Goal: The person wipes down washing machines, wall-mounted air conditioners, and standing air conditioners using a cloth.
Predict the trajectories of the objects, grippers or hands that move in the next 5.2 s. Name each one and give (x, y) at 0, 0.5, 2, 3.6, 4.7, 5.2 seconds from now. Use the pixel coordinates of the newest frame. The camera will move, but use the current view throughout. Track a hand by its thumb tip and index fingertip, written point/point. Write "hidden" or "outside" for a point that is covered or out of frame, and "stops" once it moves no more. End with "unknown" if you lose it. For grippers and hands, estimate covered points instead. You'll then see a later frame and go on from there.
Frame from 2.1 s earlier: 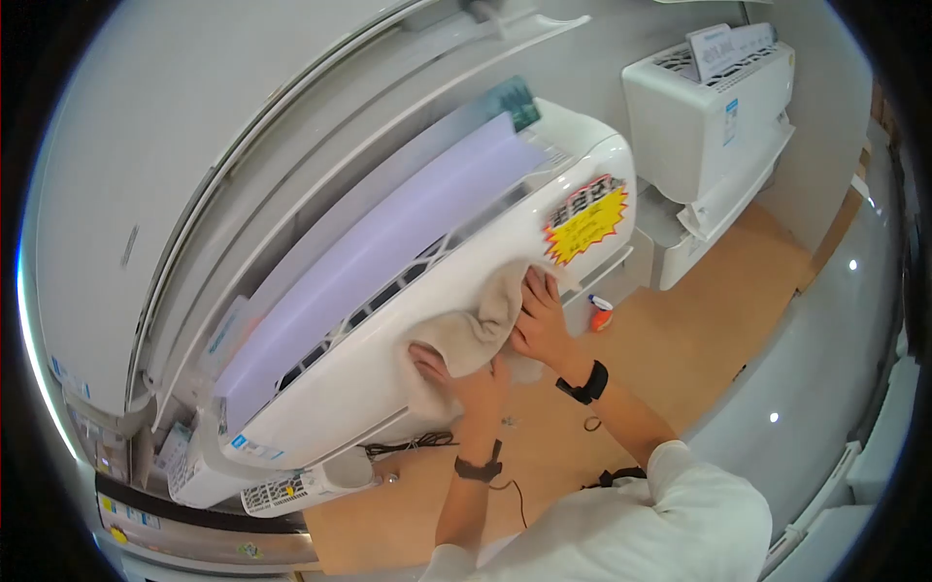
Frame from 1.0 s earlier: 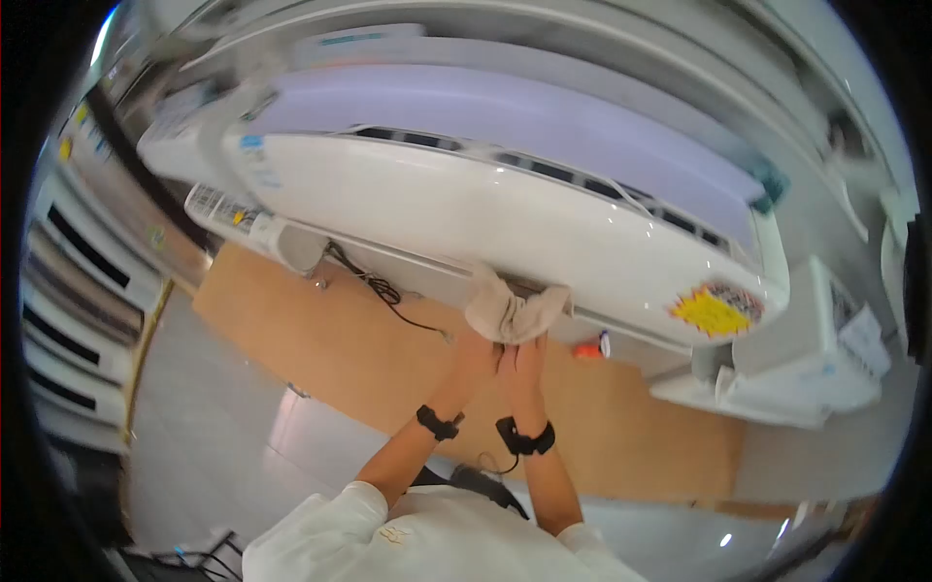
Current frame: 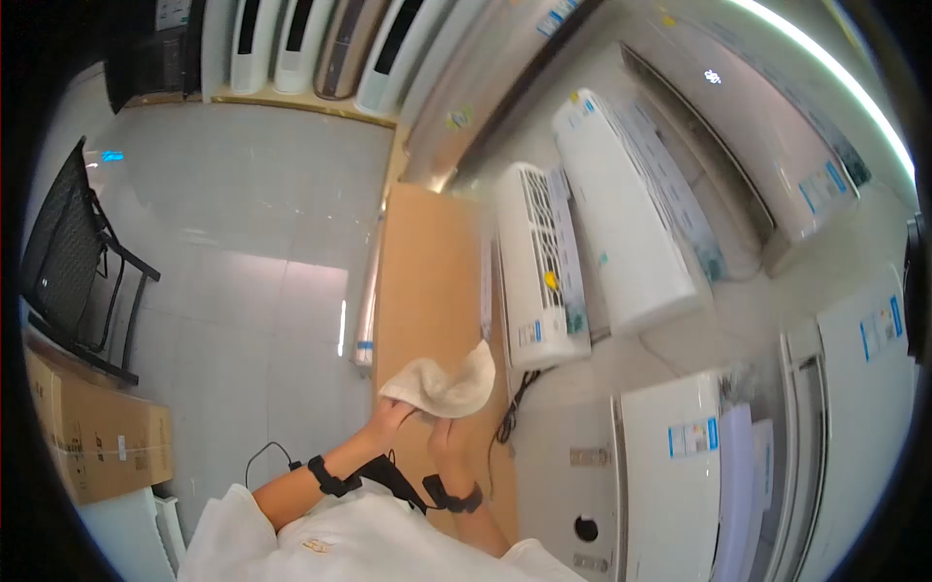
beige cleaning cloth: (444, 387) (428, 285) (489, 125) (578, 156) (600, 201) (601, 221)
left hand: (415, 398)/(424, 379) (424, 283)/(431, 283) (481, 118)/(485, 121) (584, 156)/(601, 153) (595, 198)/(608, 205) (566, 211)/(581, 207)
right hand: (445, 406)/(443, 385) (410, 309)/(415, 285) (483, 132)/(501, 128) (593, 182)/(611, 168) (597, 215)/(619, 225) (609, 241)/(641, 260)

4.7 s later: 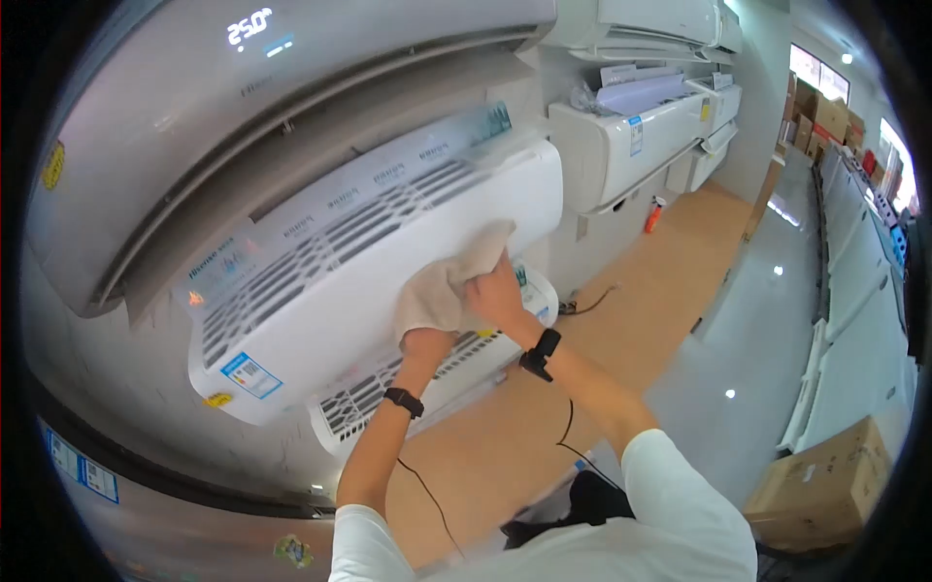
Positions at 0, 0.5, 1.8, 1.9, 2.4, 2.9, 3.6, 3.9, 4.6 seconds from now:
beige cleaning cloth: (444, 287) (471, 278) (529, 243) (521, 224) (343, 317) (296, 382) (340, 227) (310, 21) (390, 23)
left hand: (455, 293)/(451, 271) (457, 335)/(443, 316) (517, 268)/(506, 240) (512, 247)/(495, 218) (322, 349)/(285, 338) (271, 393)/(247, 405) (312, 234)/(231, 225) (273, 41)/(225, 7) (353, 8)/outside
right hand: (472, 283)/(479, 247) (502, 256)/(529, 208) (556, 216)/(545, 214) (553, 203)/(544, 192) (401, 298)/(392, 266) (342, 369)/(329, 343) (428, 171)/(434, 110) outside (435, 5)/outside

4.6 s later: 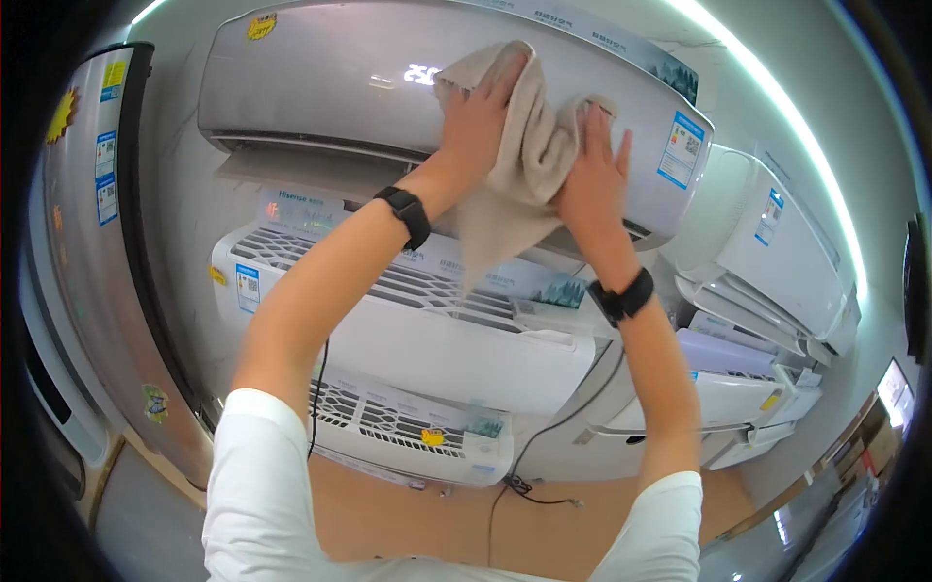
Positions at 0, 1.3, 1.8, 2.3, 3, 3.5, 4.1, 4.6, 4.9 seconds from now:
beige cleaning cloth: (524, 153) (541, 189) (356, 127) (214, 234) (173, 578) hidden hidden hidden hidden
left hand: (506, 120)/(523, 93) (509, 129)/(513, 82) (318, 84)/(316, 48) (201, 214)/(197, 174) outside/(135, 553) unknown
right hand: (568, 161)/(578, 119) (621, 191)/(634, 157) (442, 118)/(467, 81) (235, 190)/(239, 158) (164, 554)/(157, 554) unknown

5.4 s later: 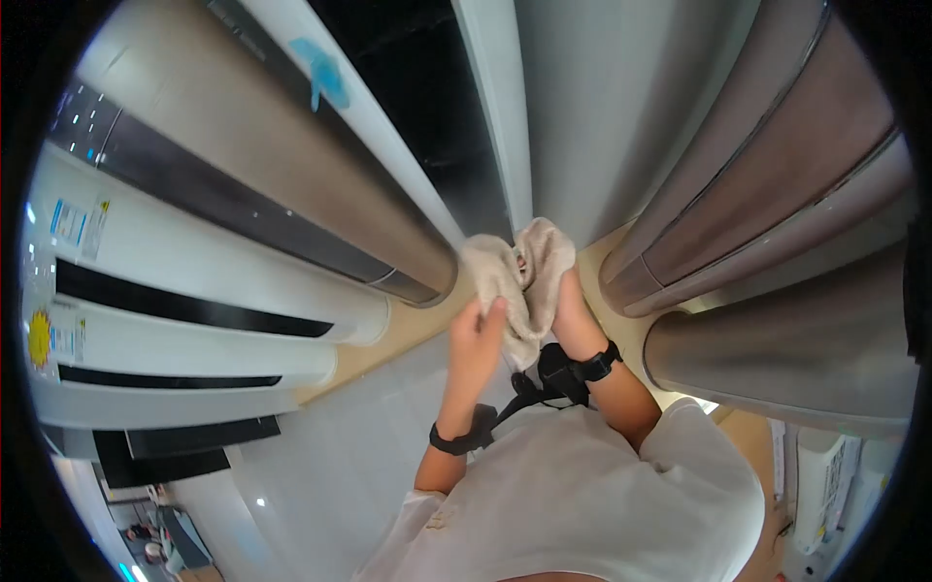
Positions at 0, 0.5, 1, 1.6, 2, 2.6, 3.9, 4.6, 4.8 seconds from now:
beige cleaning cloth: (517, 284) (471, 141) (473, 112) (473, 57) (471, 70) (481, 62) (497, 102) (385, 147) (377, 156)
left hand: (501, 295)/(501, 305) (393, 149)/(404, 142) (435, 142)/(437, 126) (451, 62)/(385, 46) (468, 67)/(396, 53) (512, 58)/(464, 35) (495, 140)/(465, 118) (419, 140)/(409, 133) (392, 141)/(385, 138)
right hand: (549, 238)/(531, 234) (557, 103)/(554, 102) (529, 84)/(533, 65) (523, 19)/(527, 13) (516, 50)/(532, 33) (532, 46)/(532, 40) (512, 78)/(530, 57) (399, 140)/(389, 118) (400, 158)/(388, 141)

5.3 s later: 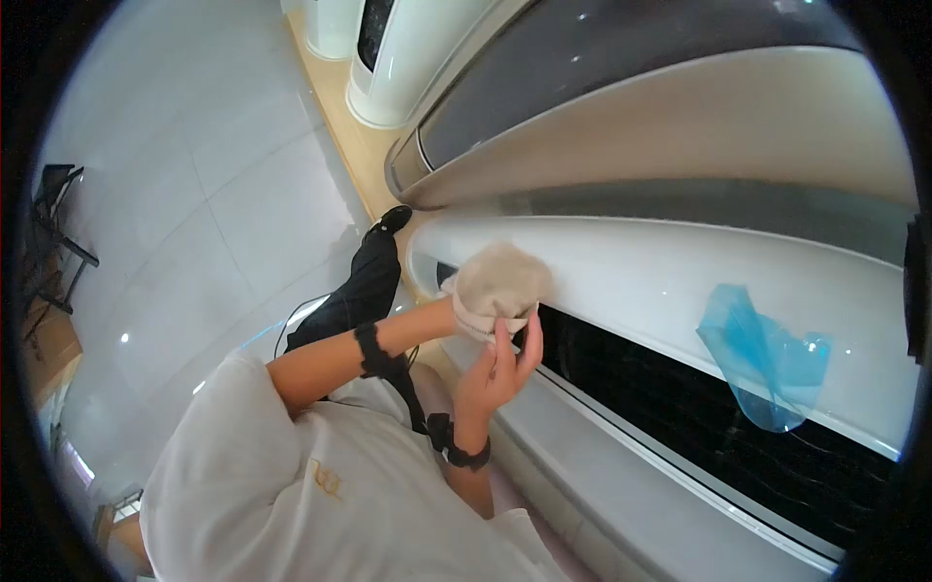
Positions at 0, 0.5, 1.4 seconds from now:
beige cleaning cloth: (501, 288) (399, 215) outside
left hand: (534, 316)/(537, 311) (425, 249)/(429, 220) outside
right hand: (497, 342)/(501, 318) (438, 234)/(430, 220) outside

